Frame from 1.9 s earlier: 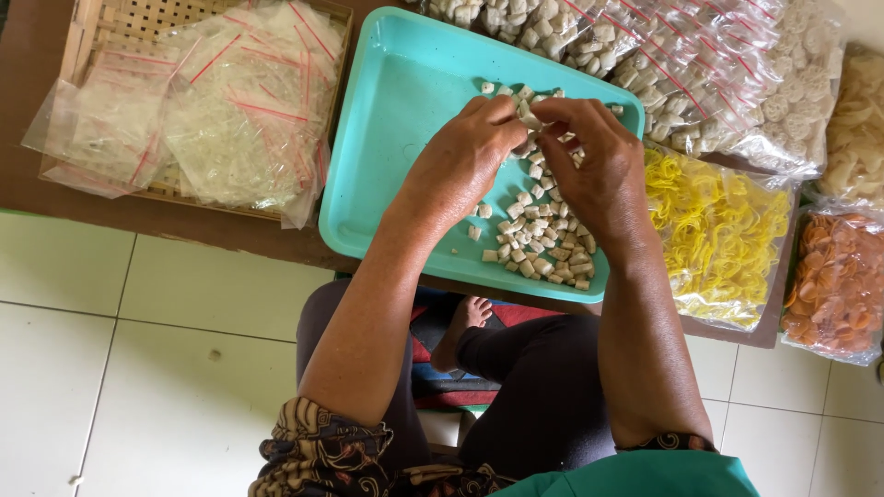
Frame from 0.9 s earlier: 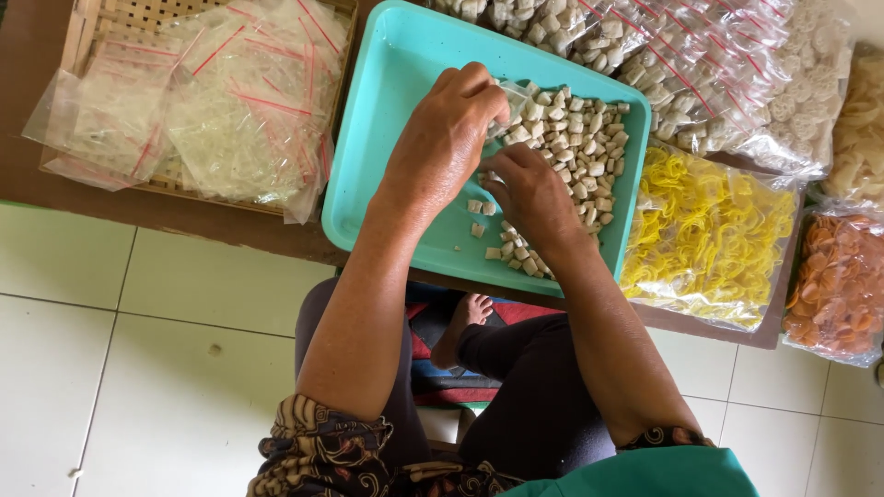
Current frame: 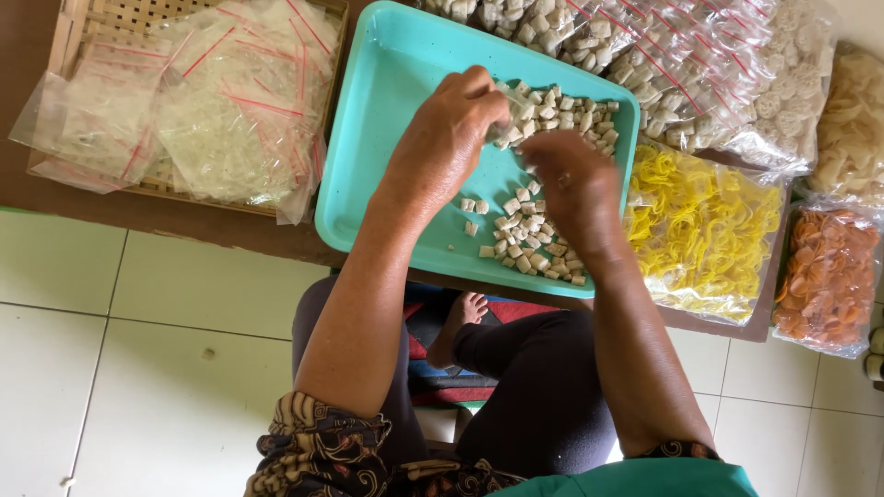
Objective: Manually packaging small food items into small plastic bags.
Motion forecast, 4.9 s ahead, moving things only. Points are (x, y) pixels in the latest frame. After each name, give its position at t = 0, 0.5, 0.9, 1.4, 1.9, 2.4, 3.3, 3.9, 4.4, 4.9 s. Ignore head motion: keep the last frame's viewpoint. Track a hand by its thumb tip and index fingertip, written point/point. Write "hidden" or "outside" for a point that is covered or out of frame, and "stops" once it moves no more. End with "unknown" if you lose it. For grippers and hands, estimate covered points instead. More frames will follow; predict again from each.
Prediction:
small clear zip bag: (510, 113) (510, 114) (517, 133) (506, 112) (511, 119) (520, 139) (526, 139) (518, 135) (526, 139) (509, 131)
left hand: (486, 123)/(497, 129) (472, 125)/(496, 136) (490, 138)/(511, 141) (477, 125)/(494, 127) (488, 129)/(501, 141) (494, 140)/(509, 153) (502, 147)/(515, 160) (495, 137)/(511, 148) (498, 144)/(512, 158) (486, 127)/(499, 145)
right hand: (528, 157)/(512, 153) (489, 207)/(486, 204) (536, 125)/(540, 117) (495, 195)/(481, 185) (537, 187)/(534, 184) (522, 180)/(523, 175) (559, 132)/(547, 112) (509, 187)/(513, 171) (542, 138)/(547, 121) (520, 160)/(522, 145)

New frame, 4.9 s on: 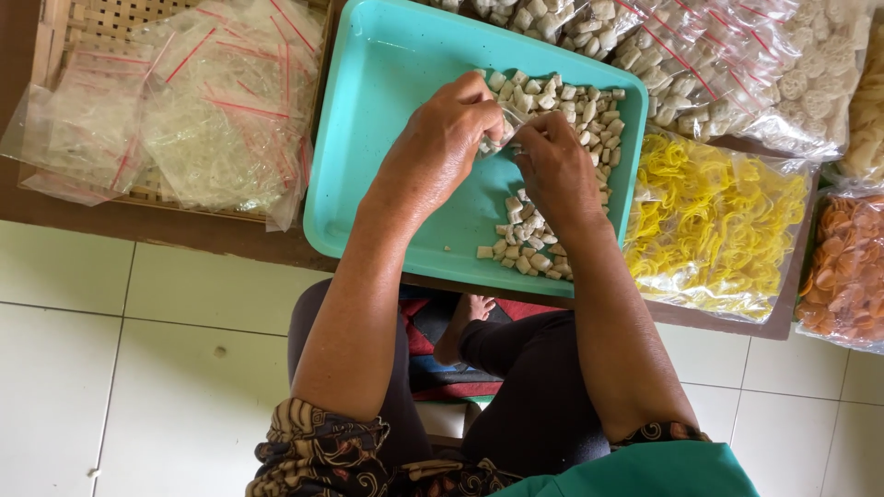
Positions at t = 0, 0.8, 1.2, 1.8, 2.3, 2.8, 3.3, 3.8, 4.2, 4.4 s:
small clear zip bag: (501, 128) (503, 131) (514, 135) (528, 178) (528, 181) (529, 197) (533, 207) (527, 204) (519, 211) (520, 224)
left hand: (478, 124)/(491, 144) (482, 128)/(495, 148) (491, 133)/(504, 152) (515, 164)/(521, 182) (538, 203)/(521, 130) (543, 229)/(531, 186) (541, 225)/(545, 187) (535, 216)/(533, 183) (536, 218)/(532, 187) (543, 207)/(538, 193)
right hand: (519, 155)/(520, 139) (537, 160)/(523, 152) (573, 130)/(563, 127) (540, 183)/(526, 166) (549, 187)/(542, 183) (560, 198)/(564, 181) (582, 202)/(565, 198) (581, 204)/(554, 197) (562, 213)/(538, 196) (554, 208)/(545, 198)

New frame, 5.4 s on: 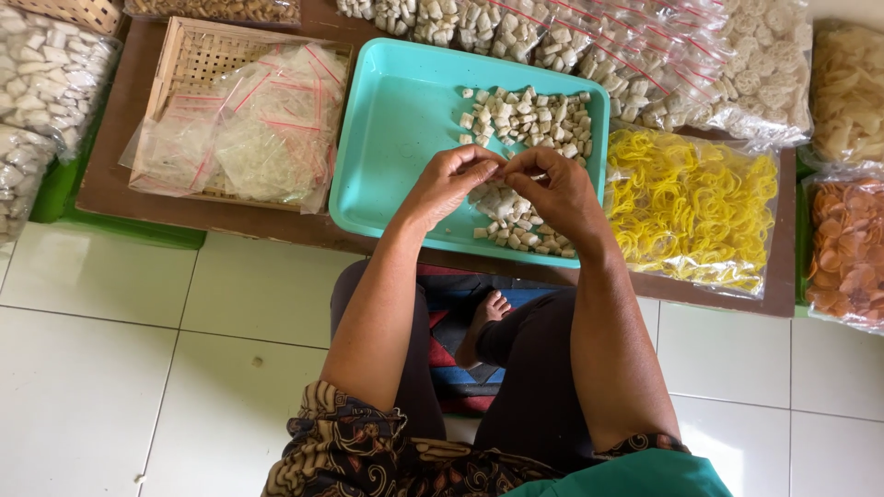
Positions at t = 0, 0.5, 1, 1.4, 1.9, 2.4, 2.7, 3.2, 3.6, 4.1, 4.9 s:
small clear zip bag: (495, 191) (503, 171) outside outside outside outside outside hidden hidden hidden hidden
left hand: (501, 165)/(507, 159) (507, 162)/(507, 157) (453, 118)/(428, 78) (383, 99)/(380, 72) (381, 97)/(378, 71) (364, 100)/(359, 75) (364, 98)/(360, 75) (401, 117)/(393, 86) (325, 148)/(281, 119) (319, 141)/(294, 139) (316, 144)/(300, 134)
right hand: (510, 177)/(511, 170) (505, 167)/(516, 148) outside outside outside outside outside (511, 152)/(501, 149) (550, 185)/(535, 174) (540, 186)/(527, 176) (527, 192)/(515, 184)

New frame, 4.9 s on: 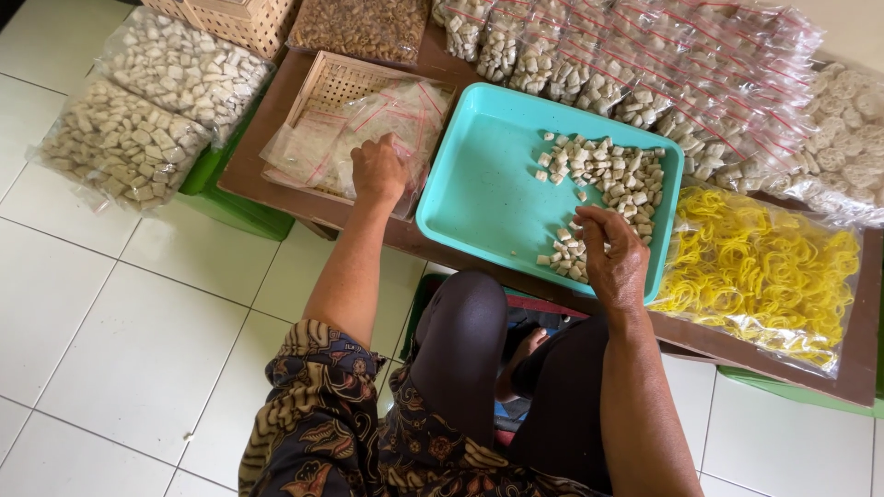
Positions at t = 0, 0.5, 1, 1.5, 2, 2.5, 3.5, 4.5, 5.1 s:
small clear zip bag: hidden hidden (385, 157) (376, 161) (379, 161) (379, 182) (564, 199) (582, 185) (580, 189)
left hand: (401, 159)/(390, 149) (397, 150)/(395, 162) (388, 161)/(387, 158) (387, 170)/(366, 145) (381, 167)/(371, 155) (390, 175)/(381, 173) (562, 208)/(555, 210) (570, 207)/(559, 199) (572, 215)/(578, 185)
right hand: (588, 219)/(578, 211) (568, 217)/(559, 210) (585, 209)/(574, 200) (590, 218)/(580, 207) (588, 219)/(578, 209) (583, 222)/(573, 213) (580, 200)/(595, 166) (606, 194)/(598, 187) (592, 201)/(585, 195)

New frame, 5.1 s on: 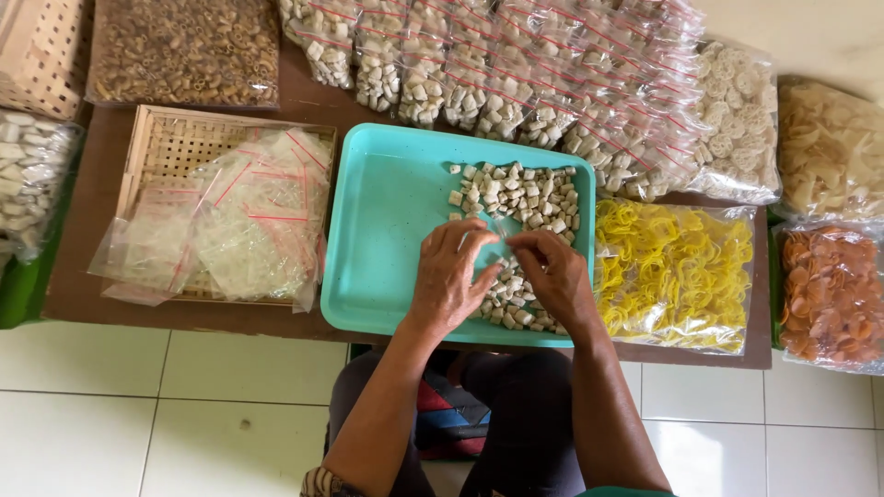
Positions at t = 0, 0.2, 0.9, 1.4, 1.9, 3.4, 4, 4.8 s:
small clear zip bag: (500, 237) (496, 234) (472, 194) (445, 198) (465, 217) (469, 206) (463, 196) (459, 197)
left hand: (496, 264)/(497, 237) (494, 256)/(497, 239) (473, 210)/(466, 217) (429, 211)/(430, 211) (449, 226)/(449, 224) (449, 221)/(467, 223) (435, 206)/(449, 216) (430, 211)/(449, 214)
right hand: (515, 249)/(506, 243) (504, 241)/(493, 239) (483, 177)/(470, 178) (476, 186)/(459, 181) (475, 211)/(467, 204) (479, 198)/(482, 183) (484, 228)/(474, 220) (492, 234)/(486, 227)

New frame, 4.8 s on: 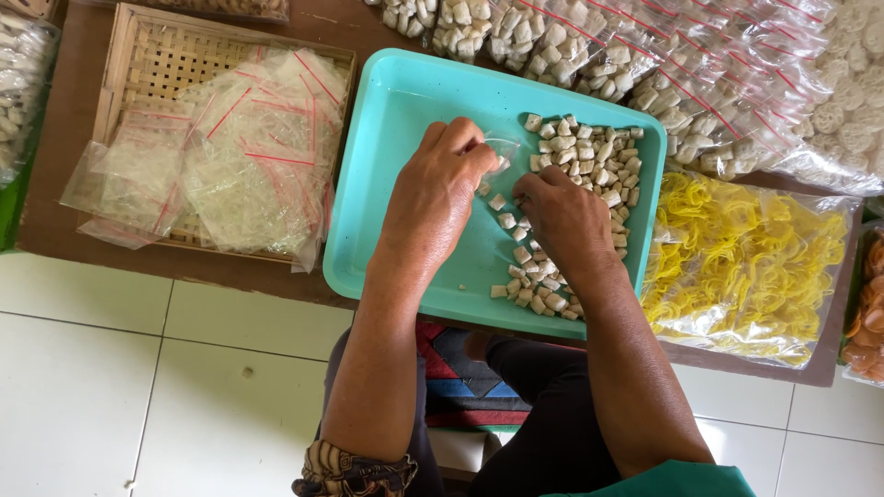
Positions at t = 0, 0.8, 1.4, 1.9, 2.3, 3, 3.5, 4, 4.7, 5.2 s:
small clear zip bag: (497, 156) (502, 158) (497, 153) (500, 167) (472, 143) (495, 167) (422, 108) (477, 125) (543, 165) (521, 139)
small beige food piece: hidden hidden (527, 189) (508, 130) (435, 104) (435, 104) hidden hidden hidden hidden
left hand: (460, 170)/(483, 177) (465, 170)/(483, 183) (463, 167)/(479, 179) (467, 172)/(483, 191) (440, 157)/(459, 169) (463, 171)/(482, 186) (402, 134)/(423, 133) (444, 146)/(468, 147) (515, 170)/(534, 180) (489, 157)/(511, 165)
right hand: (527, 204)/(522, 196) (554, 147)/(545, 138) (521, 194)/(517, 183) (525, 154)/(524, 142) (496, 203)/(486, 177) (517, 155)/(504, 131) (484, 127)/(459, 111) (545, 142)/(537, 142) (579, 154)/(573, 147) (581, 147)/(564, 129)

